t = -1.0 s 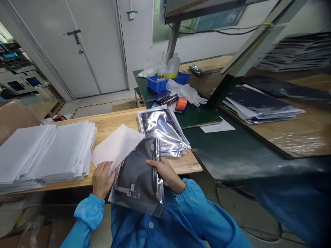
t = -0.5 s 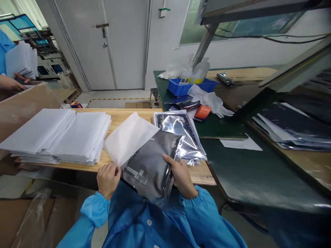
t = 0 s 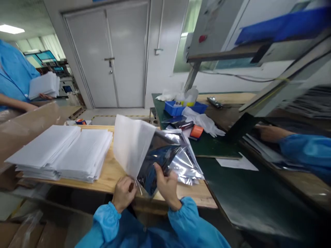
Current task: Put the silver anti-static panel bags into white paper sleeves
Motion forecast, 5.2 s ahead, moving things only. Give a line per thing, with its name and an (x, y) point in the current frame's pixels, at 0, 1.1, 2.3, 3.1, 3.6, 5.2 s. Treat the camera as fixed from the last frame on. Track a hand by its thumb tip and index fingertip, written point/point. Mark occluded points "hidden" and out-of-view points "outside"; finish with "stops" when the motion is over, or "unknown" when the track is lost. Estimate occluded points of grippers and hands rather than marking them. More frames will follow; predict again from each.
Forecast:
silver anti-static panel bag: (158, 157) (159, 162) (148, 158) (150, 166) hidden hidden
white paper sleeve: (132, 143) (143, 138) (128, 135) (129, 156) (129, 159) (163, 143)
left hand: (134, 183)/(136, 186) (139, 160)/(138, 155) (142, 146)/(146, 141) (113, 134)/(110, 126) (111, 129)/(113, 132) (135, 177)/(133, 185)
right hand: (155, 162)/(153, 166) (150, 159)/(151, 163) (138, 168)/(141, 173) (142, 170)/(142, 178) (141, 172)/(139, 174) (159, 153)/(162, 150)

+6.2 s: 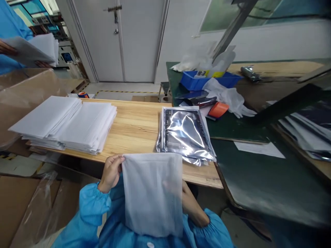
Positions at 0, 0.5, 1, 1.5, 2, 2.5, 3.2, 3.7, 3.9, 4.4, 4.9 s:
white paper sleeve: (153, 194) (152, 199) (160, 180) (164, 167) (162, 166) (153, 163) (104, 151) (80, 121) stops
silver anti-static panel bag: (185, 134) (185, 134) (185, 134) (185, 134) (185, 134) (185, 134) (185, 134) (185, 134) (186, 129) (187, 128) (191, 121)
left hand: (128, 157)/(127, 161) (127, 159)/(125, 156) (132, 184)/(131, 177) (119, 178)/(116, 177) (118, 179)/(119, 179) (141, 199)/(141, 193) (98, 162)/(93, 157) (78, 143)/(76, 146) (80, 145)/(79, 148) (173, 126)/(165, 128) (180, 115)/(172, 113)
right hand: (163, 184)/(164, 184) (161, 187)/(165, 197) (172, 175)/(169, 180) (176, 169)/(175, 169) (177, 171)/(176, 168) (166, 164)/(163, 159) (129, 125)/(130, 127) (156, 150)/(155, 149) (196, 143)/(196, 146) (208, 138)/(208, 139) (222, 129)/(222, 132)

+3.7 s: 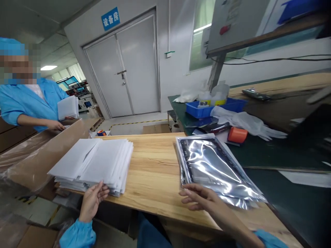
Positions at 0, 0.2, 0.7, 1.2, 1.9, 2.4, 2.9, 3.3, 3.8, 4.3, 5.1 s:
silver anti-static panel bag: (215, 167) (214, 164) (217, 161) (219, 155) (174, 174) (209, 194) outside (226, 240) (206, 202) (218, 189) (194, 182)
white paper sleeve: hidden hidden hidden hidden (157, 146) (140, 152) (177, 157) (176, 164) (169, 168) (175, 169) (152, 145)
left hand: (104, 182)/(102, 185) (108, 184)/(105, 188) (197, 159)/(188, 161) (200, 149)/(191, 146) (142, 160)/(142, 162) (137, 147)/(141, 152) (176, 171)/(175, 171) (171, 179)/(174, 174) (159, 199)/(162, 202) (183, 221)/(186, 231) (183, 148)/(188, 150)
right hand: (187, 191)/(184, 188) (231, 180)/(233, 183) (245, 172)/(245, 173) (256, 162)/(259, 165) (186, 170)/(184, 167) (217, 182)/(211, 180) outside (243, 223)/(244, 226) (219, 191)/(220, 192) (214, 187)/(211, 188) (184, 190)/(177, 190)

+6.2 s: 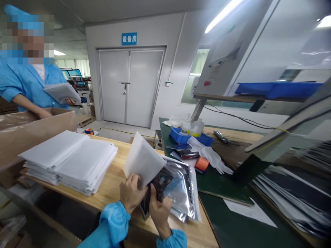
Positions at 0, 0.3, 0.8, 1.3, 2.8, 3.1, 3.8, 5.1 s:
silver anti-static panel bag: (159, 185) (150, 185) (162, 185) (184, 186) hidden hidden hidden hidden
white paper sleeve: (143, 159) (134, 151) (147, 160) (162, 164) (169, 170) (160, 170) (114, 160) (97, 154)
silver anti-static panel bag: (180, 186) (180, 186) (180, 186) (180, 186) (180, 186) (180, 186) (180, 186) (209, 181)
left hand: (141, 183)/(140, 181) (145, 162)/(147, 159) (144, 183)/(145, 178) (141, 205)/(140, 208) (142, 194)/(142, 206) (147, 197)/(147, 197) (108, 173)/(103, 166) (167, 172)/(163, 174)
right hand: (152, 186)/(148, 190) (145, 189)/(142, 195) (152, 185)/(151, 195) (165, 181)/(163, 190) (176, 178)/(174, 179) unknown

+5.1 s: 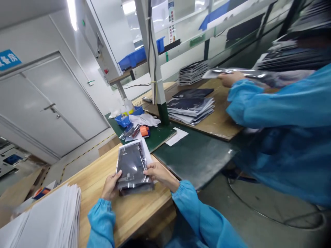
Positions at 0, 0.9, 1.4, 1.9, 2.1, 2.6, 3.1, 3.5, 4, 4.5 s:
silver anti-static panel bag: (132, 165) (113, 209) (130, 182) (145, 193) (151, 197) (157, 236) outside (130, 219) (125, 189) (91, 210)
white paper sleeve: (145, 147) (127, 170) (92, 201) (108, 199) (104, 195) (110, 188) (114, 192) (113, 194) (113, 186) (74, 192)
right hand: (142, 173)/(147, 173) (121, 191)/(121, 190) (141, 171)/(142, 168) unknown

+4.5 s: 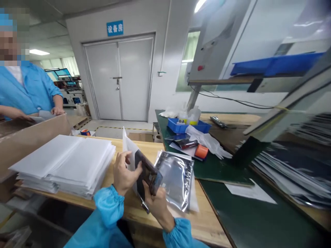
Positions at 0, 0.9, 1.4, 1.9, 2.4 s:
silver anti-static panel bag: (147, 174) (172, 178) (165, 176) (151, 172) (148, 174)
white paper sleeve: (128, 148) (153, 149) (147, 154) (133, 146) (132, 147)
left hand: (138, 162)/(132, 155) (135, 183)/(133, 181) (143, 200)/(142, 202) (145, 162)/(143, 152) (139, 163)/(140, 157)
right hand: (143, 182)/(142, 188) (159, 175)/(162, 176) (155, 175)/(156, 180) (146, 179)/(147, 191) (145, 179)/(143, 189)

